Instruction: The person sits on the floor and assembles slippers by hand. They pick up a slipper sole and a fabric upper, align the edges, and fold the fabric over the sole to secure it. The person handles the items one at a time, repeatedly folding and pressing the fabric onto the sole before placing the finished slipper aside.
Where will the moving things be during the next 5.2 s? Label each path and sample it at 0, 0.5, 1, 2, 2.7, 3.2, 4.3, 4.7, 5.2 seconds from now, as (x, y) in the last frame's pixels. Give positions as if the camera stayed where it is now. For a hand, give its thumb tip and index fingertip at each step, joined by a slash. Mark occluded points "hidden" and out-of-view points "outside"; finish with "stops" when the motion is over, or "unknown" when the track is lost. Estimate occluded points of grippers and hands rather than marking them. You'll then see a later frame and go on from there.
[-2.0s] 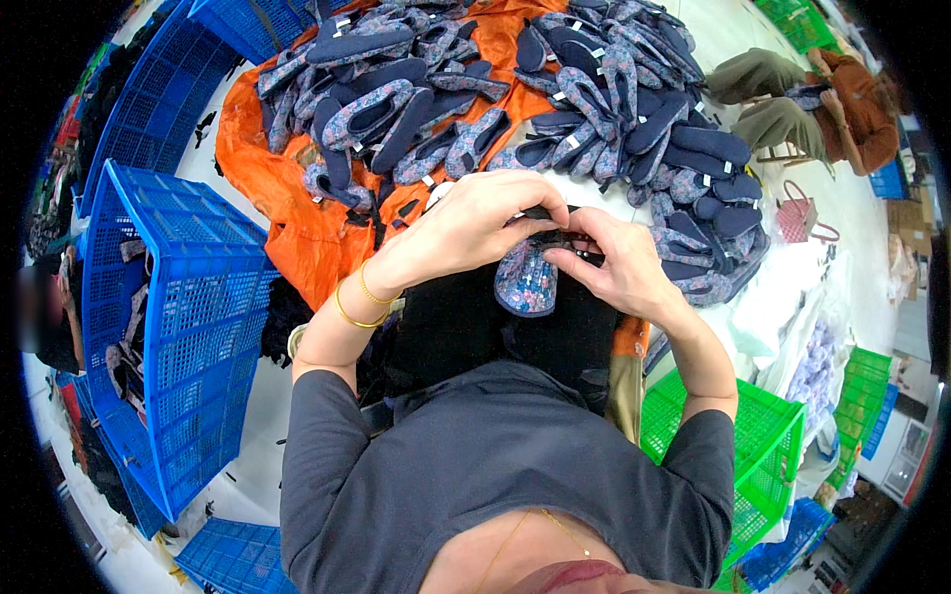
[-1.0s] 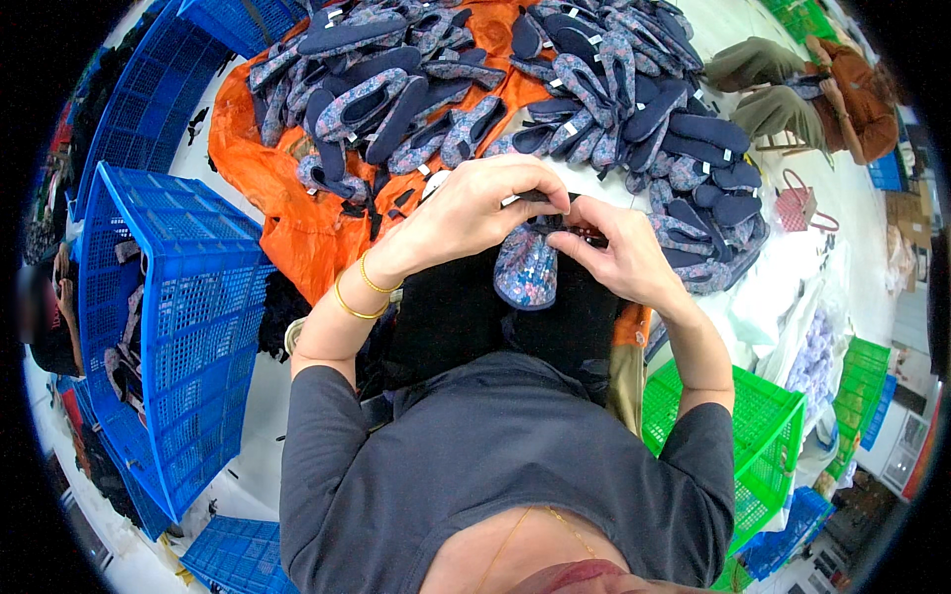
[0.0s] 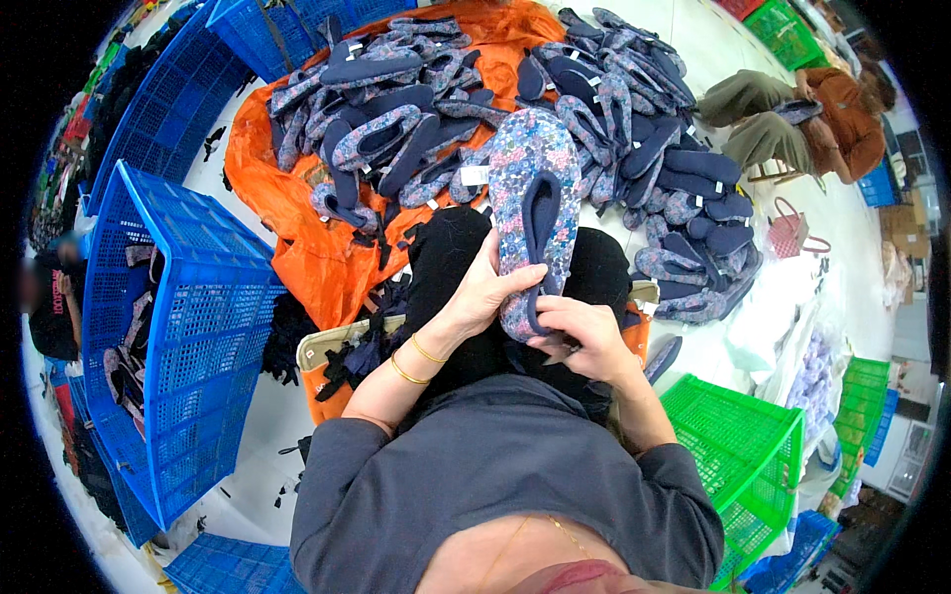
floral slipper with navy sole: (533, 220) (559, 234) (546, 197) (508, 184) (545, 221) (526, 250) (573, 231) (580, 247) (581, 245)
small dark thread snips: (588, 291) (616, 250) (604, 266) (540, 305) (625, 224) hidden (653, 218) stops
left hand: (541, 267)/(529, 223) (555, 296)/(547, 246) (553, 253)/(502, 171) (512, 190)/(500, 156) (537, 223)/(538, 195) (519, 219)/(533, 199) (542, 185)/(557, 186) (561, 258)/(556, 242) (577, 297)/(577, 282)
right hand: (544, 336)/(545, 325) (583, 246)/(590, 223) (569, 267)/(594, 224) (526, 306)/(547, 250) (586, 218)/(584, 206) (619, 218)/(619, 194) (615, 206)/(608, 193) stops

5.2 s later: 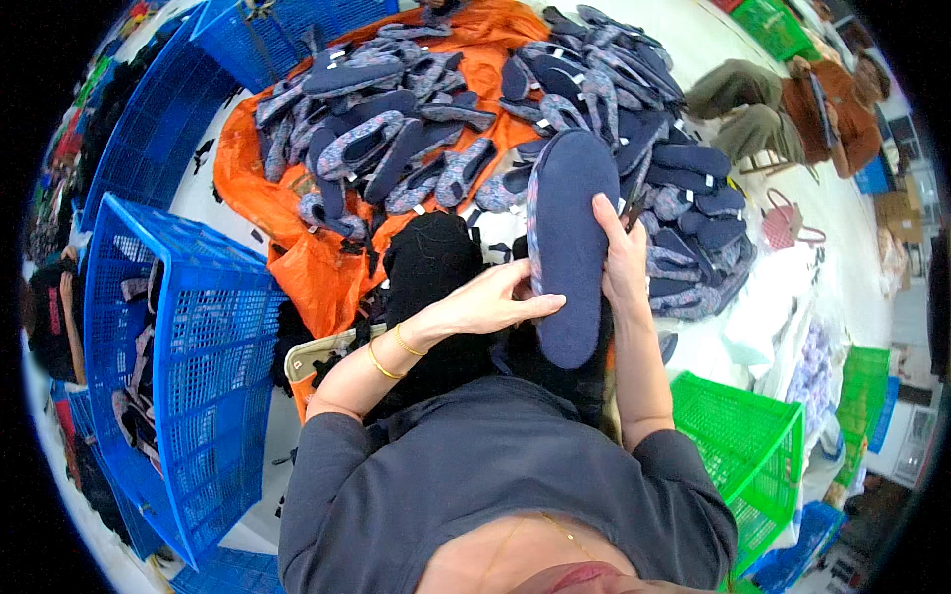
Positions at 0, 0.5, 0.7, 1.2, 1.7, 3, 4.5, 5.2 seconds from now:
floral slipper with navy sole: (571, 245) (393, 30) (413, 29) stops
floral slipper with navy sole: hidden (562, 165) (562, 165) (558, 172) (614, 192) (560, 200) (503, 291) (499, 283)
small dark thread snips: (632, 217) (666, 226) hidden hidden hidden (655, 245) (587, 233) (549, 252)
left hand: (560, 299)/(560, 284) (414, 111)/(412, 100) (450, 223)/(458, 212) (417, 222)/(426, 222) (437, 217)/(446, 219) (530, 212)/(547, 164) (523, 277)/(527, 253) (524, 241)/(530, 228)
right hand: (600, 200)/(589, 196) (656, 213)/(640, 213) (590, 204)/(588, 211) (535, 182)/(541, 194) (628, 210)/(632, 219) (628, 231)/(620, 226) (544, 233)/(547, 221) (529, 268)/(539, 243)

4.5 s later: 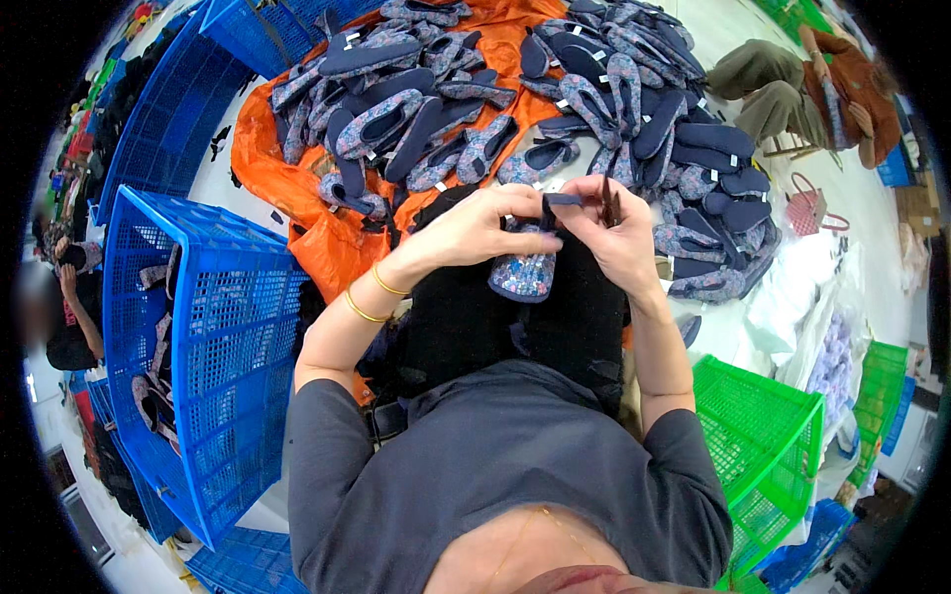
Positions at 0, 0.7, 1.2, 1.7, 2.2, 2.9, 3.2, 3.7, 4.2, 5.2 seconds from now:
floral slipper with navy sole: (523, 264) (519, 256) (519, 261) (520, 261) (555, 196) (590, 176) (525, 183) (507, 228) (512, 248) (372, 19)
small dark thread snips: (609, 203) (571, 224) (573, 228) (606, 205) (636, 232) (626, 222) (559, 283) (595, 193) (573, 203) (679, 165)
left hand: (544, 249)/(547, 225) (544, 212)/(550, 199) (547, 211)/(557, 199) (517, 169)/(518, 155) (550, 242)/(548, 212) (557, 298)/(554, 258) (529, 222)/(509, 179) (492, 242)/(514, 217) (487, 258)/(526, 239) (428, 82)/(401, 62)
right hand: (565, 204)/(567, 192) (550, 240)/(560, 215) (545, 243)/(556, 222) (582, 221)/(587, 202) (611, 225)/(587, 234) (606, 235)/(578, 215) (529, 276)/(565, 219) (583, 203)/(590, 181) (555, 208)/(565, 183) (657, 161)/(655, 163)

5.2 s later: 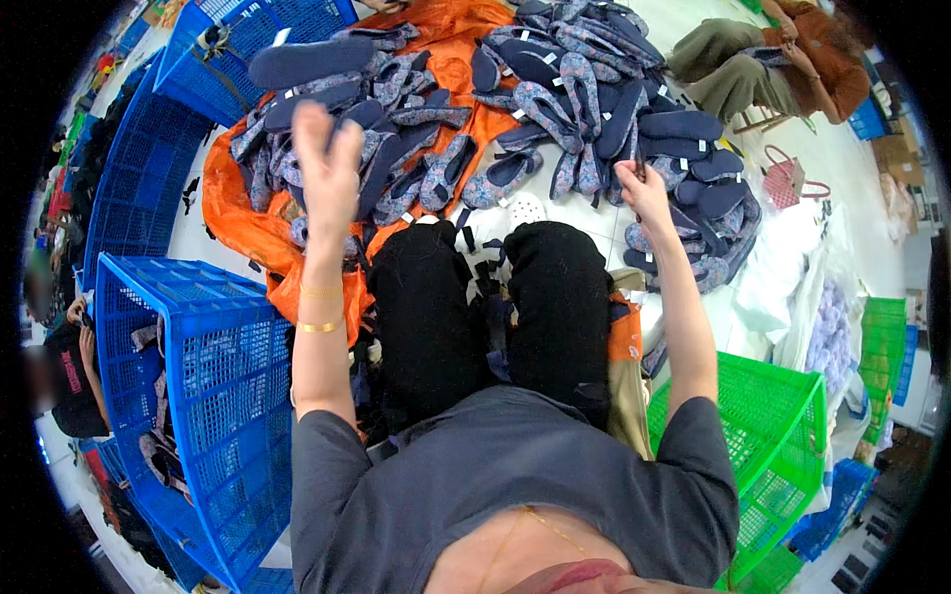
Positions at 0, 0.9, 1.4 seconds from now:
floral slipper with navy sole: (309, 62) (324, 99) (324, 99)
floral slipper with navy sole: (501, 178) (478, 194) (436, 212)
small dark thread snips: (640, 168) (494, 177) hidden
left hand: (357, 136)/(330, 117) (382, 217)/(387, 207) (423, 190)/(419, 134)
right hand: (616, 167)/(614, 169) (482, 189)/(490, 193) (515, 256)/(509, 238)

